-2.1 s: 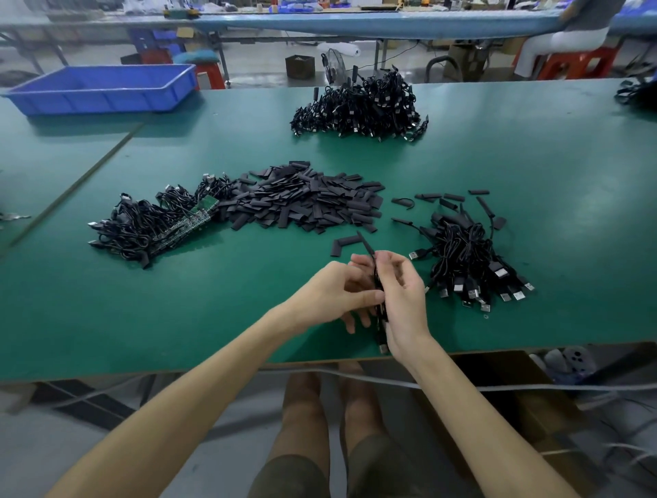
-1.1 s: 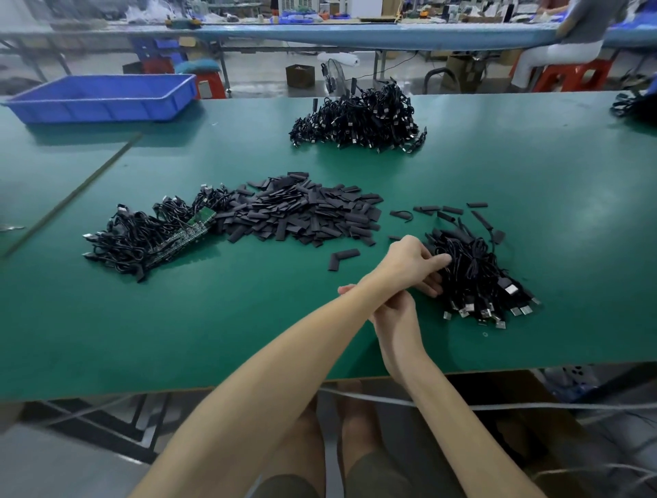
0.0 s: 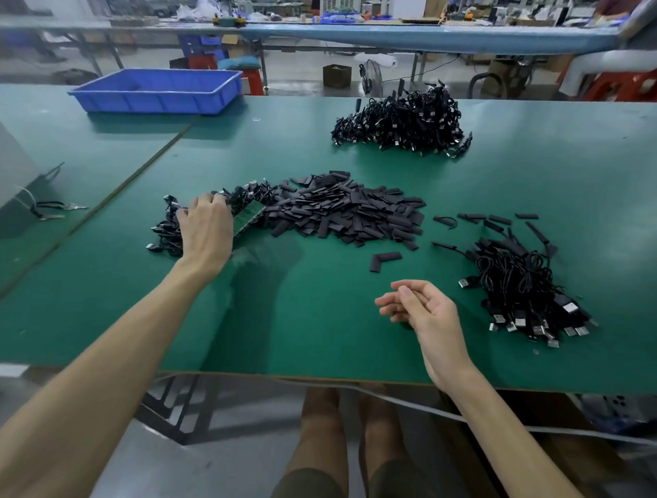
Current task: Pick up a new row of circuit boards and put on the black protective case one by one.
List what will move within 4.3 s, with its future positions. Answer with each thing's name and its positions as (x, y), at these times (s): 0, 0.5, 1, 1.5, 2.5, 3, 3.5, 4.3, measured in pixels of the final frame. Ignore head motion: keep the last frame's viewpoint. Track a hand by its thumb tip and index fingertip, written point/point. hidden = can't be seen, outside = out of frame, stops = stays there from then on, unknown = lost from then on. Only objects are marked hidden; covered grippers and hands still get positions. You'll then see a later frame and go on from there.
row of green circuit boards with black cables: (193, 228) (245, 129) (357, 283) (372, 313) (341, 293) (336, 295) (303, 292) (278, 294)
black USB cable with small circuit board: hidden hidden hidden hidden hidden hidden (409, 267) (397, 285)
left hand: (218, 208)/(217, 212) (230, 121)/(231, 115) (381, 300)/(385, 286) (380, 302)/(358, 317) (375, 300)/(368, 296) (372, 293)/(361, 299) (345, 313)/(323, 312) (364, 241)/(368, 235)
right hand: (403, 290)/(393, 290) (403, 293)/(394, 292) (432, 273)/(400, 278) (413, 275)/(388, 280) (378, 308)/(384, 308) (377, 309)/(384, 311) (409, 285)/(412, 285) (410, 279)/(392, 291)

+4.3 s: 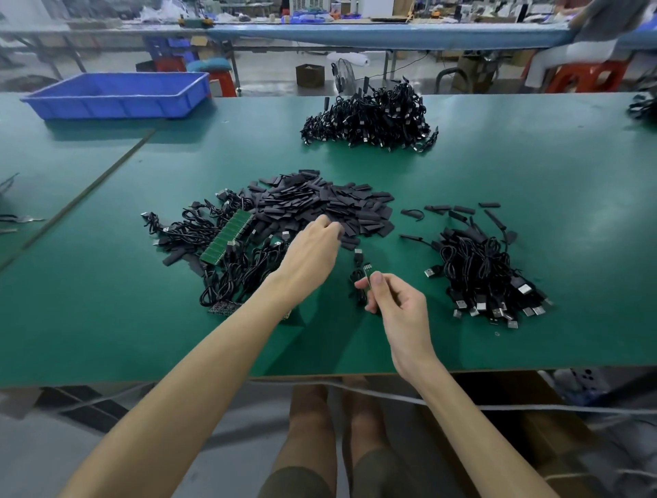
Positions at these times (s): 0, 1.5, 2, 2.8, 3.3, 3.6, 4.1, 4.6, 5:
black USB cable with small circuit board: (361, 279) (370, 280) (369, 287) (370, 287) (372, 290) (374, 290) (371, 290) (368, 291) (361, 291)
black protective case: hidden (349, 249) (355, 258) (358, 265) (359, 268) (359, 269) (357, 272) (360, 269) (354, 270)
left hand: (331, 238)/(335, 231) (351, 260)/(351, 244) (355, 267)/(357, 254) (353, 273)/(360, 258) (357, 276)/(364, 261) (360, 277)/(365, 263) (354, 273)/(362, 263) (362, 276)/(368, 263) (347, 274)/(352, 266)
right hand: (374, 272)/(357, 285) (390, 247)/(389, 249) (381, 257)/(384, 259) (377, 260)/(380, 265) (374, 265)/(380, 270) (376, 264)/(382, 270) (375, 263)/(379, 271) (375, 263)/(379, 271) (370, 264)/(361, 267)

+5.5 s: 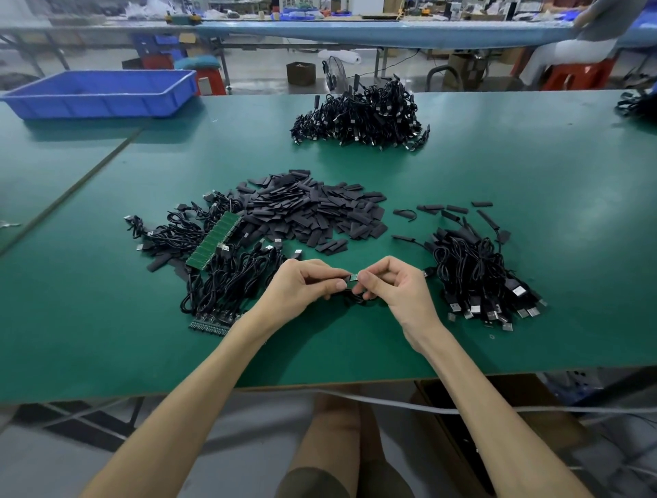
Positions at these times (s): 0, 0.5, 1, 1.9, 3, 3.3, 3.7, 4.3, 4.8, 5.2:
black USB cable with small circuit board: (354, 297) (354, 300) (357, 303) (353, 309) (352, 310) (352, 310) (350, 310) (346, 313) stops
left hand: (341, 284)/(346, 275) (344, 283)/(349, 282) (344, 286)/(348, 289) (346, 277)/(343, 273) stops
right hand: (359, 274)/(362, 279) (361, 270)/(361, 279) (358, 274)/(361, 283) (357, 280)/(361, 276) (359, 284)/(362, 280) (358, 285)/(362, 282) (355, 288)/(359, 284) (358, 277)/(359, 271) (356, 283)/(356, 278) (351, 287)/(351, 278)

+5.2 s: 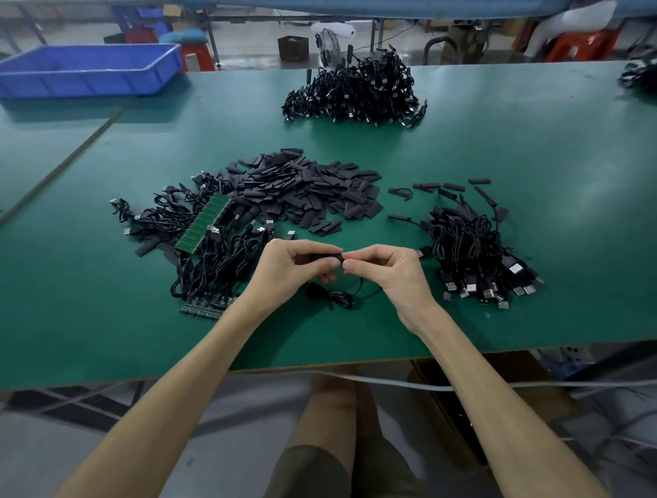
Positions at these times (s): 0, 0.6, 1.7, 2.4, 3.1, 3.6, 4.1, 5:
black protective case: (327, 258) (339, 257) (343, 261) (342, 262) (338, 257) (338, 262) (338, 255) (341, 256)
right hand: (344, 266)/(345, 257) (354, 257)/(355, 252) (357, 258)/(356, 254) (354, 259)/(355, 251) (351, 260)/(351, 250) (349, 264)/(349, 255) (346, 259)/(353, 252) (355, 256)/(353, 251)

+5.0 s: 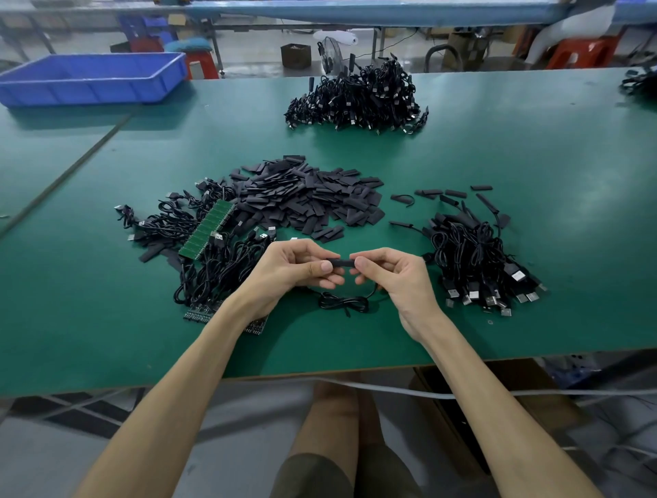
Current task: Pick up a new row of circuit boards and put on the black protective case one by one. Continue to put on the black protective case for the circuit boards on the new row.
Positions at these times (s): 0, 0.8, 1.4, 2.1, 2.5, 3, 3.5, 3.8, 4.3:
row of green circuit boards with black cables: (216, 295) (216, 295) (216, 295) (216, 295) (216, 295) (216, 295) (216, 295) (216, 295) (266, 306)
black USB cable with small circuit board: (348, 302) (349, 304) (349, 304) (343, 297) (356, 275) (434, 231) (447, 242) hidden hidden
black protective case: (342, 263) (340, 268) (340, 269) (338, 248) (385, 224) (409, 265) hidden hidden hidden
left hand: (330, 267)/(336, 259) (328, 268)/(337, 265) (329, 271)/(335, 266) (319, 242)/(331, 240) (364, 286)/(360, 277) (457, 200)/(425, 231) (430, 231)/(437, 222) (332, 247)/(336, 241) (303, 271)/(304, 263)
right hand: (356, 263)/(353, 258) (355, 265)/(353, 262) (355, 266)/(351, 262) (355, 258)/(352, 257) (383, 245)/(381, 248) (378, 271)/(367, 263) (374, 266)/(366, 268) (366, 261)/(360, 256) (363, 265)/(357, 259)

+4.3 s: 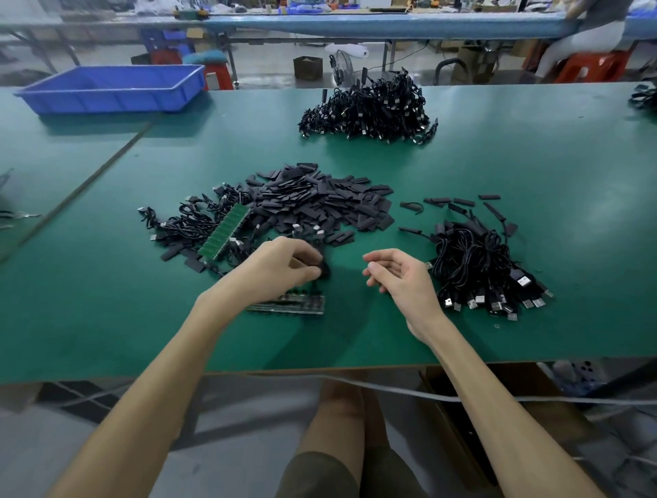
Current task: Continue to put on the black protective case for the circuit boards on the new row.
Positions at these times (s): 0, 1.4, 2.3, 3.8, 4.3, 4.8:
row of green circuit boards with black cables: (284, 298) (301, 275) (255, 283) (234, 280) stops
black USB cable with small circuit board: hidden hidden (349, 259) (362, 317) stops
black protective case: hidden hidden hidden hidden (344, 244) (356, 260)
left hand: (315, 271)/(315, 264) (338, 276)/(334, 278) (320, 294)/(302, 289) (338, 231)/(335, 225) (341, 239)/(338, 237) (357, 261)/(354, 256)
right hand: (372, 267)/(367, 261) (346, 290)/(358, 291) (415, 243)/(403, 239) (376, 251)/(374, 261) (374, 253)/(370, 262) (367, 258)/(367, 261)

